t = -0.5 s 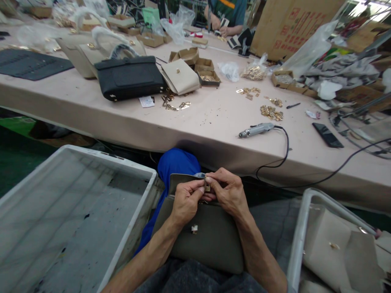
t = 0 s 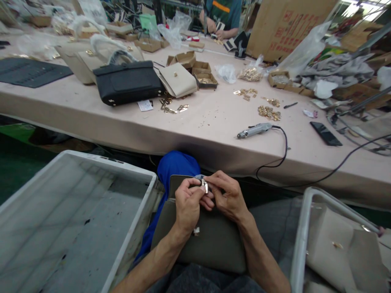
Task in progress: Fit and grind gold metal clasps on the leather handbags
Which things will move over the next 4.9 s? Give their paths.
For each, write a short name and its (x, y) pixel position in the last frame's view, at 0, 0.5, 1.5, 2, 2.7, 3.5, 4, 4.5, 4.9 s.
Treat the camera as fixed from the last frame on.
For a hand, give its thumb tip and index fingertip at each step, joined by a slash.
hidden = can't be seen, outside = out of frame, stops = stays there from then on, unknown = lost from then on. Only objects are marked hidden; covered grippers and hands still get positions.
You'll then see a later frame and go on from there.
gold metal clasp: (205, 186) (205, 188) (209, 184) (212, 184) (210, 184) (209, 185) (205, 182) (210, 181) (209, 180)
left hand: (207, 185)/(201, 185) (207, 186)/(203, 185) (207, 183)/(213, 188) (208, 183)/(216, 188) (204, 181)/(212, 185) (210, 182)/(215, 188) (210, 181)/(211, 179) (214, 185)/(214, 179) (215, 183)/(212, 177)
right hand: (212, 183)/(203, 179) (214, 186)/(202, 182) (213, 186)/(213, 194) (217, 183)/(216, 191) (214, 182)/(215, 190) (212, 181)/(211, 185) (208, 179)/(208, 183) (213, 174)/(212, 178) (213, 173)/(212, 177)

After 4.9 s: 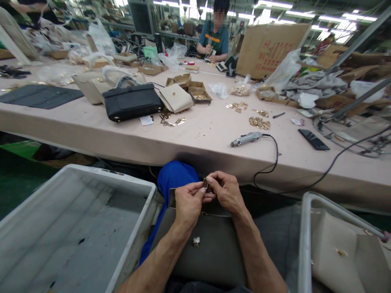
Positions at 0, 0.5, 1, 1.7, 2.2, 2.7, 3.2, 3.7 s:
olive-gray leather handbag: (202, 243) (202, 247) stops
left hand: (210, 187)/(208, 183) (205, 191)/(206, 186) (207, 190)/(206, 185) (208, 191)/(205, 190) stops
right hand: (208, 178)/(208, 182) (206, 183)/(204, 185) (207, 183)/(205, 184) (206, 185)/(205, 188) (203, 184)/(204, 186) stops

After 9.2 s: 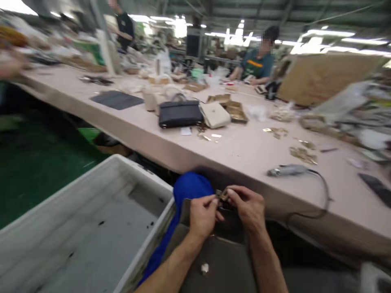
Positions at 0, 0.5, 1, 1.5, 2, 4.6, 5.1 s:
olive-gray leather handbag: (211, 262) (220, 268) (219, 268) (219, 269) (219, 269) (243, 264) (228, 265)
gold metal clasp: (222, 196) (227, 200) (225, 198) (226, 199) (226, 199) (234, 204) (231, 204)
left hand: (223, 197)/(225, 198) (227, 203)/(229, 195) stops
right hand: (233, 190)/(232, 189) (231, 194)/(228, 194) (229, 193)/(226, 194) (233, 193)/(231, 193) (230, 193)/(228, 194) (232, 199)/(228, 198) (233, 200)/(227, 197)

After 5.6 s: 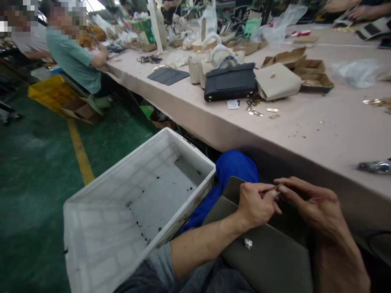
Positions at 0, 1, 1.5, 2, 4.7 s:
olive-gray leather handbag: (260, 244) (280, 227) (292, 225) (290, 226) (268, 239)
gold metal clasp: (277, 190) (279, 190) (286, 189) (286, 189) (280, 184)
gray corded rotary tool: (378, 167) (378, 167) (385, 168) outside (336, 178)
left hand: (279, 195)/(286, 200) (293, 195)/(283, 194) (294, 195)/(280, 190) (293, 194)/(282, 192) (284, 186)/(280, 187)
right hand: (280, 191)/(277, 184) (288, 191)/(279, 187) outside outside (364, 155)/(374, 162)

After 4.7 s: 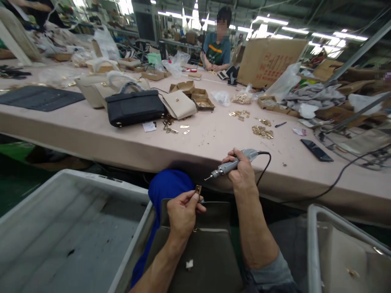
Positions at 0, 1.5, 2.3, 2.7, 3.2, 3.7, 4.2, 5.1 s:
olive-gray leather handbag: (199, 254) (198, 260) (197, 265) (198, 266) (197, 268) (198, 270) (201, 267) (201, 265)
gray corded rotary tool: (232, 165) (229, 174) (232, 176) (233, 176) (233, 176) (239, 178) (246, 178) (243, 180)
left hand: (199, 192)/(200, 193) (199, 195)/(200, 194) (199, 193)/(199, 195) (198, 194)/(199, 198) (199, 194)/(200, 198) (198, 194)/(198, 201) (200, 190)/(200, 199) (200, 192)/(201, 198)
right hand: (233, 149)/(237, 152) (228, 159)/(233, 162) (229, 159)/(234, 163) (230, 160)/(235, 163) (229, 160)/(234, 163) (236, 159)/(242, 163) (239, 160)/(245, 163) (235, 162)/(240, 164)

